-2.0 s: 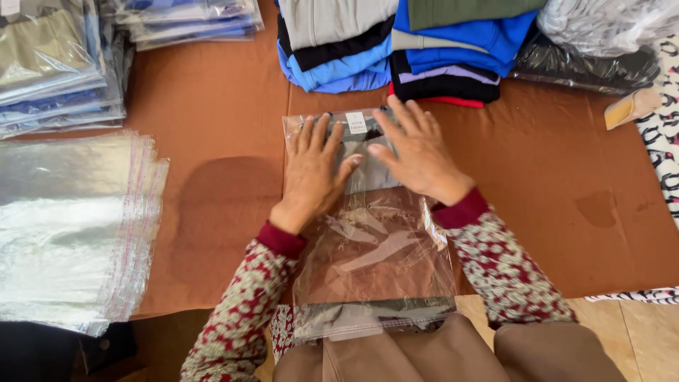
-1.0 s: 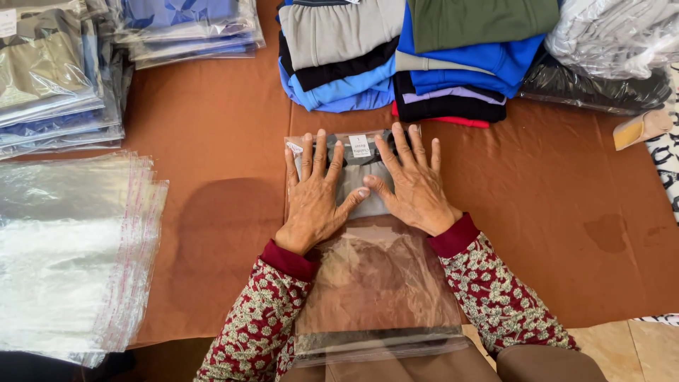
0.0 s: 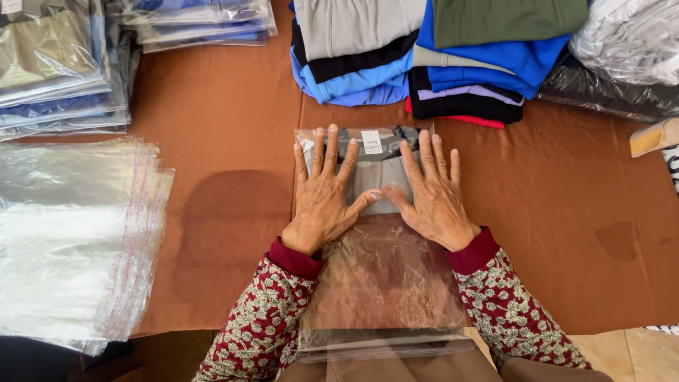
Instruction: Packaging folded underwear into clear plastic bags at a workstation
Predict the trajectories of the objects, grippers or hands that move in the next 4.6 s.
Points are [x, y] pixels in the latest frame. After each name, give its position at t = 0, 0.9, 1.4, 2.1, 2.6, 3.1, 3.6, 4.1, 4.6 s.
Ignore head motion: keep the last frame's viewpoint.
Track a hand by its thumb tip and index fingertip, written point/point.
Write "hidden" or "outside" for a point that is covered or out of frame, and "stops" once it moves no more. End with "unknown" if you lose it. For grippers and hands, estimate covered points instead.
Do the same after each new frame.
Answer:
gray Nike Pro underwear in clear bag: [371, 175] [375, 178] [376, 179] [374, 181] [375, 179] [383, 199] [393, 236] [393, 237] [395, 198]
left hand: [384, 194]/[356, 141] [372, 187]/[341, 142] [304, 223]/[287, 218] [312, 235]/[298, 233] [316, 240]/[310, 240] [303, 237]/[300, 228] [296, 248]/[294, 239] [296, 252]/[293, 239] [296, 196]/[292, 193]
right hand: [383, 191]/[402, 143] [411, 176]/[418, 146] [457, 216]/[463, 219] [450, 229]/[451, 230] [450, 226]/[450, 230] [477, 212]/[475, 211] [509, 221]/[503, 229] [494, 234]/[495, 229] [504, 193]/[504, 192]

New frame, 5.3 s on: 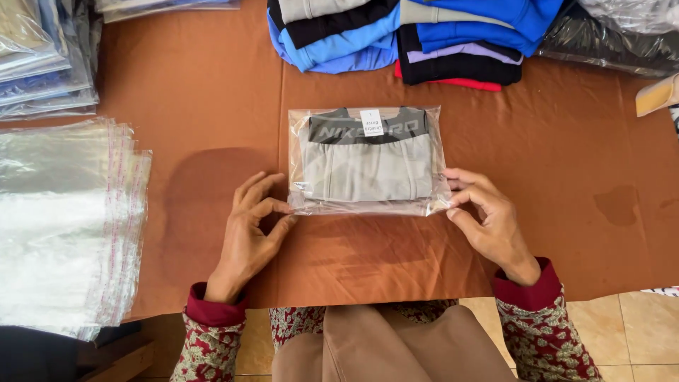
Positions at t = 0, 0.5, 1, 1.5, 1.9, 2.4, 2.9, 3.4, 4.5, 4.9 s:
left hand: [296, 218]/[291, 212] [298, 220]/[293, 220] [333, 187]/[304, 151] [379, 173]/[347, 129] [380, 173]/[349, 129] unknown
right hand: [443, 210]/[445, 208] [445, 213]/[450, 218] [429, 180]/[435, 156] [376, 168]/[381, 126] [376, 169]/[382, 127] [378, 169]/[382, 126] [376, 169]/[381, 127] [376, 169]/[380, 127] [370, 179]/[374, 131] [369, 180]/[372, 133]

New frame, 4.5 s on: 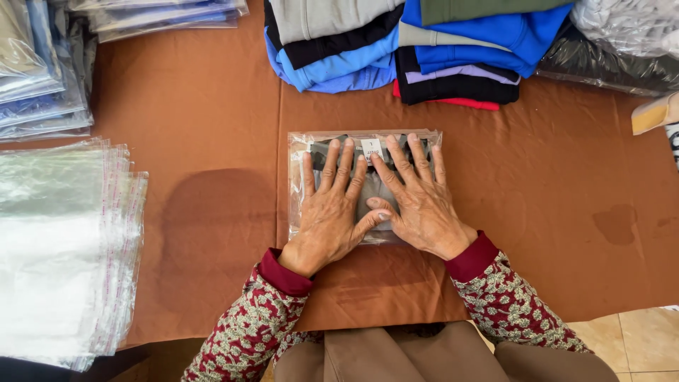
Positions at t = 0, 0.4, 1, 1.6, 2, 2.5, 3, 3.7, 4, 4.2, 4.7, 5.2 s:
gray Nike Pro underwear in clear bag: [366, 187] [367, 187] [367, 187] [364, 186] [364, 186] [362, 186] [364, 186] [368, 184] [368, 186] [359, 183] [285, 140] outside
left hand: [394, 214]/[364, 159] [395, 218]/[366, 163] [394, 217]/[364, 163] [371, 196]/[338, 149] [368, 197]/[336, 151] [332, 173]/[306, 142] [301, 209]/[287, 203] [296, 207]/[282, 190] [300, 217]/[300, 208] [296, 223]/[297, 209] [211, 178]/[215, 168] outside
right hand: [369, 204]/[373, 155] [368, 204]/[371, 157] [368, 203]/[370, 157] [376, 193]/[385, 147] [375, 194]/[383, 147] [412, 162]/[415, 143] [434, 201]/[440, 196] [448, 204]/[446, 185] [444, 218]/[438, 202] [437, 223]/[428, 193] [361, 151]/[347, 131] outside

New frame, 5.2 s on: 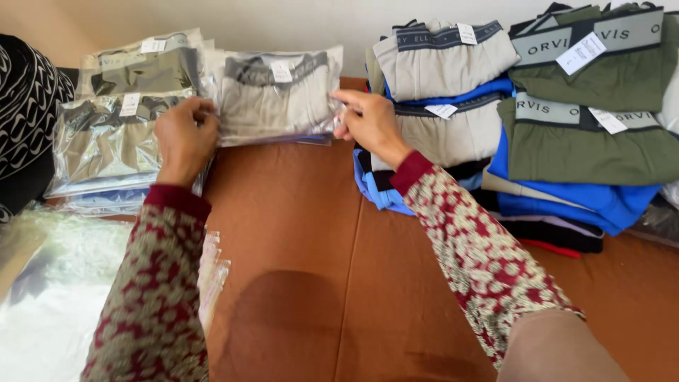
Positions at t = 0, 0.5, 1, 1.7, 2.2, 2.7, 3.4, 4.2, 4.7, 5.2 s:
gray Nike Pro underwear in clear bag: [276, 95] [267, 66] [283, 104] stops
clear plastic bag: [95, 308] [95, 308] [95, 308] [101, 289] [122, 283] [370, 275] [383, 295] [396, 308] [408, 340] [408, 340]
olive green Orvis underwear: [586, 62] [586, 62] [586, 62] [586, 62] [586, 62] [586, 62] [586, 62] [586, 62] [564, 95] [567, 90]
left hand: [211, 117]/[213, 111] [228, 79]/[222, 76] [258, 143]/[242, 127] [163, 294]/[154, 298] [194, 289]/[196, 289] [436, 298]/[430, 294] [445, 301]/[430, 307] [439, 309]/[432, 300] [445, 319]/[439, 311] [447, 323]/[441, 314]
right hand: [346, 114]/[329, 93] [325, 93]/[327, 64] [351, 212]/[340, 200] [478, 289]/[472, 266] [477, 290]/[472, 269] [482, 280]/[471, 269] [473, 287]/[476, 269] [495, 269]/[494, 263] [562, 123]/[565, 105] [591, 92]/[581, 88]

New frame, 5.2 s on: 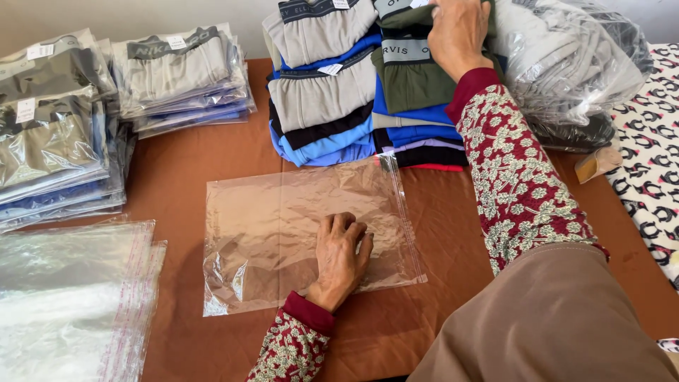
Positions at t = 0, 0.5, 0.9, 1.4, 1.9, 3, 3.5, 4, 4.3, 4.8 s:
olive green Orvis underwear: [433, 13] [428, 30] [404, 175] [408, 250] [403, 254] [407, 254] [405, 271] [414, 253] [432, 246] [441, 232]
left hand: [369, 232]/[365, 227] [370, 161]/[408, 171] [335, 157]/[384, 155] [386, 275]/[364, 239] [387, 287]/[363, 243] [381, 285]/[364, 247] [392, 277]/[364, 245] [381, 251]/[363, 234] [378, 243]/[357, 236] [367, 258]/[364, 254]
right hand: [447, 8]/[438, 6] [450, 16]/[443, 20] [437, 190]/[421, 190] [442, 263]/[428, 261] [415, 224]/[418, 214] [418, 224]/[422, 215] [408, 283]/[409, 261] [432, 268]/[428, 246] [458, 252]/[453, 233] [472, 243]/[466, 225]

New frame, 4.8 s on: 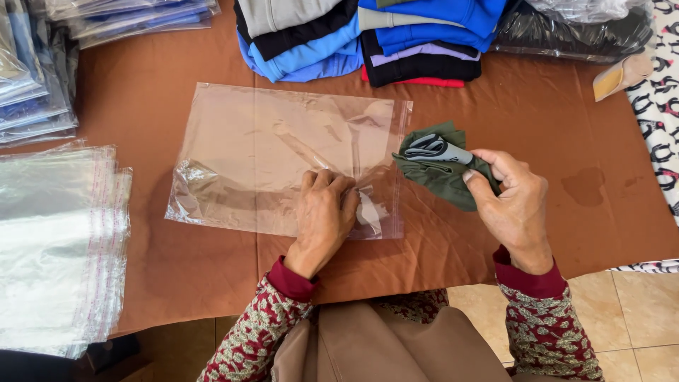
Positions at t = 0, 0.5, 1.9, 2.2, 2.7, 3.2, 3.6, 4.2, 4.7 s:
clear plastic bag: [292, 162] [302, 159] [275, 148] [257, 136] [294, 169] [320, 184] [337, 182] [363, 184] [363, 179]
olive green Orvis underwear: [440, 164] [411, 172] [315, 155] [299, 138] [295, 125] [308, 145] [318, 146] [335, 154] [334, 157]
left hand: [355, 192]/[352, 188] [340, 177]/[344, 172] [374, 181]/[371, 179] [390, 186]/[385, 185] [406, 195]/[406, 193] [409, 218]/[410, 211] [429, 234]/[423, 216] [278, 155]/[256, 131] [272, 168]/[258, 153]
right hand: [475, 177]/[470, 156] [441, 180]/[434, 165] [350, 160]/[355, 165] [342, 158]/[337, 154] [358, 165]/[355, 152] [349, 175]/[350, 149] [346, 185]/[351, 144] [382, 202]/[366, 158] [376, 217]/[366, 187]

